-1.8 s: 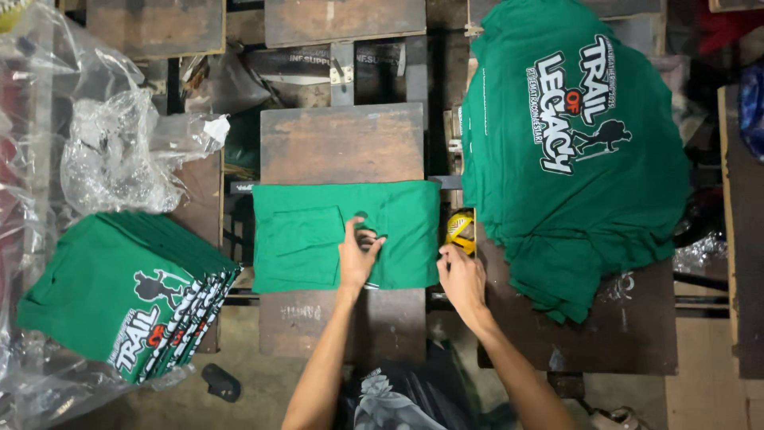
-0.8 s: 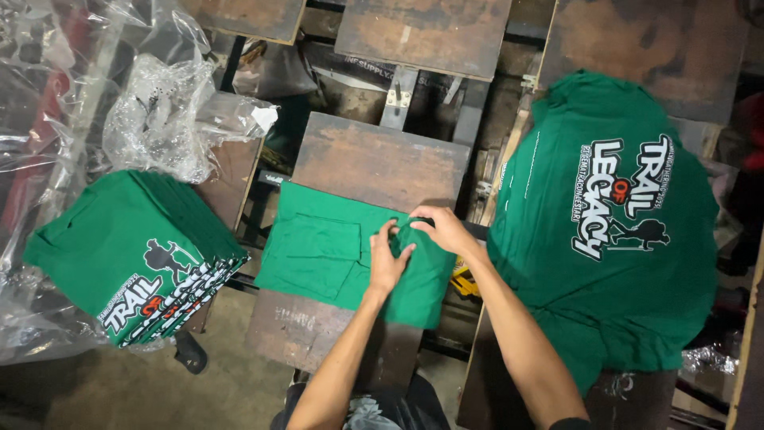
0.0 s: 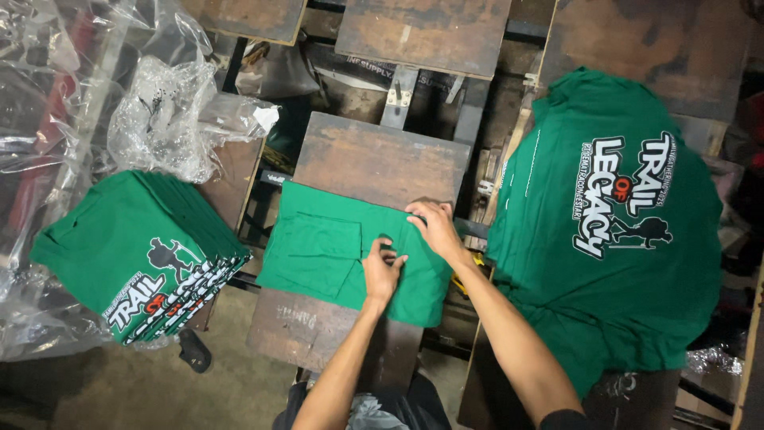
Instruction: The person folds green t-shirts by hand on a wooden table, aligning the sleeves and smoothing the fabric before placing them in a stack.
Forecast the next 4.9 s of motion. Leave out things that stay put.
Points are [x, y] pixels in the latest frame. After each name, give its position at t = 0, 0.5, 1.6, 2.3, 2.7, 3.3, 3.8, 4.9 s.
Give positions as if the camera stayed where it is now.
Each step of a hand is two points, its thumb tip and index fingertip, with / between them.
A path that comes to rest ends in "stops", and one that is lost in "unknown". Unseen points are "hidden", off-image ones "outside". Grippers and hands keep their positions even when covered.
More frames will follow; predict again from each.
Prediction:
green printed t-shirt: [356, 252] [360, 252] [374, 262] [370, 269] [313, 267] [298, 257] [305, 252] [330, 312]
left hand: [406, 258]/[391, 243] [440, 343]/[455, 328] [474, 358]/[473, 349] [475, 359]/[470, 356] [364, 331]/[372, 323] [252, 281]/[250, 279] [272, 267]/[264, 272] [290, 274]/[295, 261]
right hand: [408, 219]/[404, 208] [468, 222]/[462, 218] [485, 233]/[488, 240] [507, 244]/[476, 240] [394, 209]/[390, 207] [271, 197]/[268, 191] [268, 234]/[262, 223] [383, 275]/[385, 276]

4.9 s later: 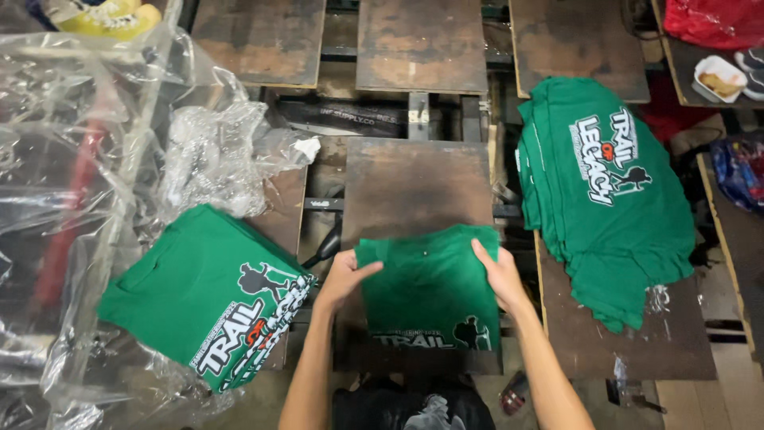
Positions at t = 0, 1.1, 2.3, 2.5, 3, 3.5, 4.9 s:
green printed t-shirt: [430, 289] [417, 276] stops
left hand: [384, 264]/[382, 254] [371, 300]/[368, 294] [376, 274]/[367, 274] [375, 272]/[370, 272] [392, 274]/[381, 274] [389, 279]/[382, 283] [381, 315]/[377, 314]
right hand: [472, 240]/[468, 244] [461, 283]/[471, 276] [460, 273]/[469, 273] [456, 274]/[464, 274] [459, 271]/[467, 271] [453, 272]/[459, 269] [465, 312]/[472, 308]

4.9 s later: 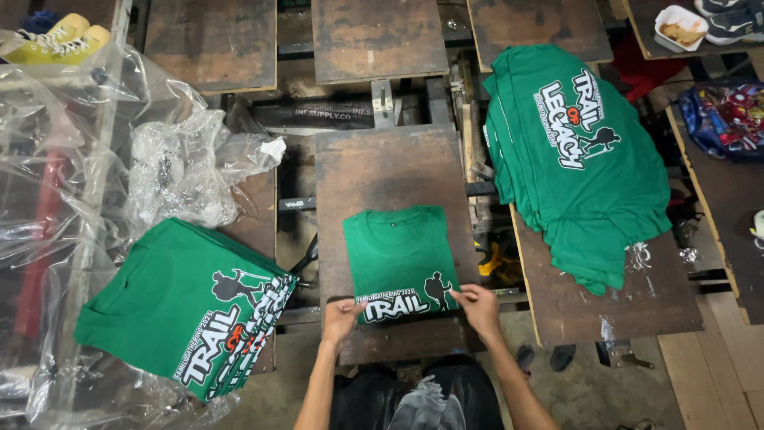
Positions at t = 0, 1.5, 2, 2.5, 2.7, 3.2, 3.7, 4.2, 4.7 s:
left hand: [368, 304]/[364, 303] [354, 267]/[348, 265] [356, 264]/[347, 262] [359, 268]/[347, 263] [365, 268]/[351, 264] [376, 269]/[358, 260] [377, 262]/[361, 254] [372, 295]/[351, 283] [368, 312]/[347, 289]
right hand: [450, 290]/[456, 286] [443, 253]/[453, 249] [442, 250]/[447, 253] [442, 251]/[449, 252] [435, 252]/[445, 252] [440, 259]/[447, 254] [434, 270]/[444, 260] [442, 290]/[450, 283] [444, 304]/[456, 281]

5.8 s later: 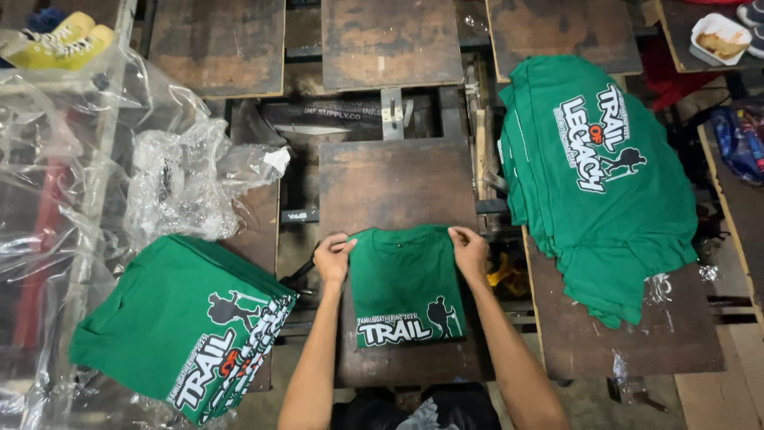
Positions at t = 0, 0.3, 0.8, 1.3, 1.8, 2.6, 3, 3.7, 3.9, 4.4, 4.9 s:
green printed t-shirt: [406, 285] [406, 281] [406, 281] [406, 281] [406, 281] [407, 279] [408, 279] [404, 281] [361, 296] [191, 330] [202, 324]
left hand: [355, 238]/[346, 233] [386, 280]/[367, 255] [396, 258]/[371, 235] [406, 298]/[387, 272] [395, 280]/[372, 258] [369, 279]/[346, 271] [376, 274]/[353, 268] [367, 281]/[358, 261] [315, 312]/[301, 290] [123, 391]/[102, 387] [143, 382]/[146, 381]
right hand: [449, 230]/[452, 229] [426, 273]/[437, 249] [410, 259]/[433, 230] [409, 301]/[423, 272] [432, 283]/[458, 259] [447, 269]/[466, 255] [443, 263]/[458, 260] [427, 271]/[438, 252] [378, 282]/[387, 257] [176, 294]/[176, 265] [190, 298]/[204, 272]

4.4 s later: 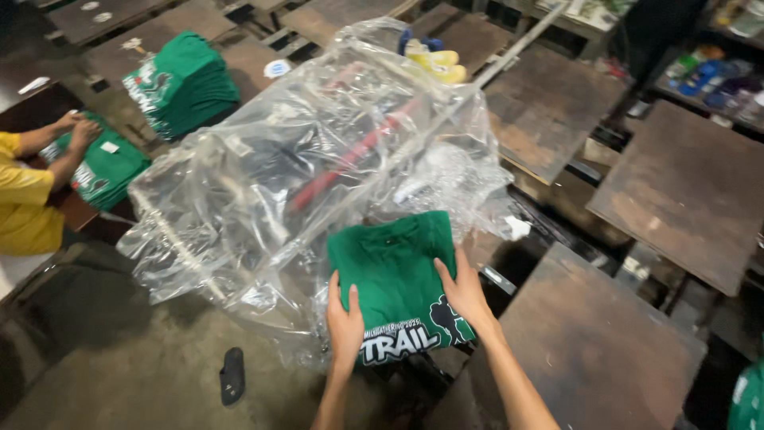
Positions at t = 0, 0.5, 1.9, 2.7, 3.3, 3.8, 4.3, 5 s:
green printed t-shirt: [752, 400] [752, 400] [752, 400] [752, 400] [752, 400] [752, 400] [752, 400] outside
left hand: [351, 288]/[336, 272] [351, 292]/[342, 291] [333, 243]/[324, 238] [351, 263]/[323, 251] [391, 245]/[371, 227] [397, 270]/[379, 245] [489, 428]/[504, 399] outside
right hand: [437, 260]/[445, 242] [432, 269]/[444, 260] [422, 218]/[435, 204] [427, 237]/[446, 220] [400, 238]/[413, 213] [403, 266]/[418, 238] outside/[520, 416] outside

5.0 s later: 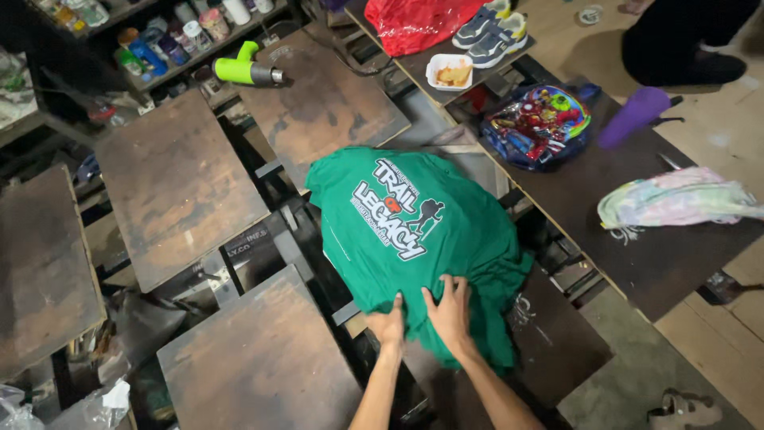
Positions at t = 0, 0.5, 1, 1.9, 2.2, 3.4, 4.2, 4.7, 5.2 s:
green printed t-shirt: [418, 239] [424, 216] [423, 229] [435, 232] [442, 209] [441, 214] [421, 333] [303, 421] outside
left hand: [404, 287]/[378, 304] [407, 271]/[395, 297] [413, 292]/[397, 284] [439, 199]/[450, 193] [442, 185]/[454, 178] [420, 196]/[434, 189] [316, 288]/[321, 276] [201, 407]/[205, 385] outside/[171, 416]
right hand: [423, 291]/[441, 278] [415, 325]/[420, 279] [426, 328]/[419, 294] [474, 223]/[483, 209] [493, 227]/[503, 214] [461, 247]/[463, 233] [348, 392]/[349, 367] outside outside

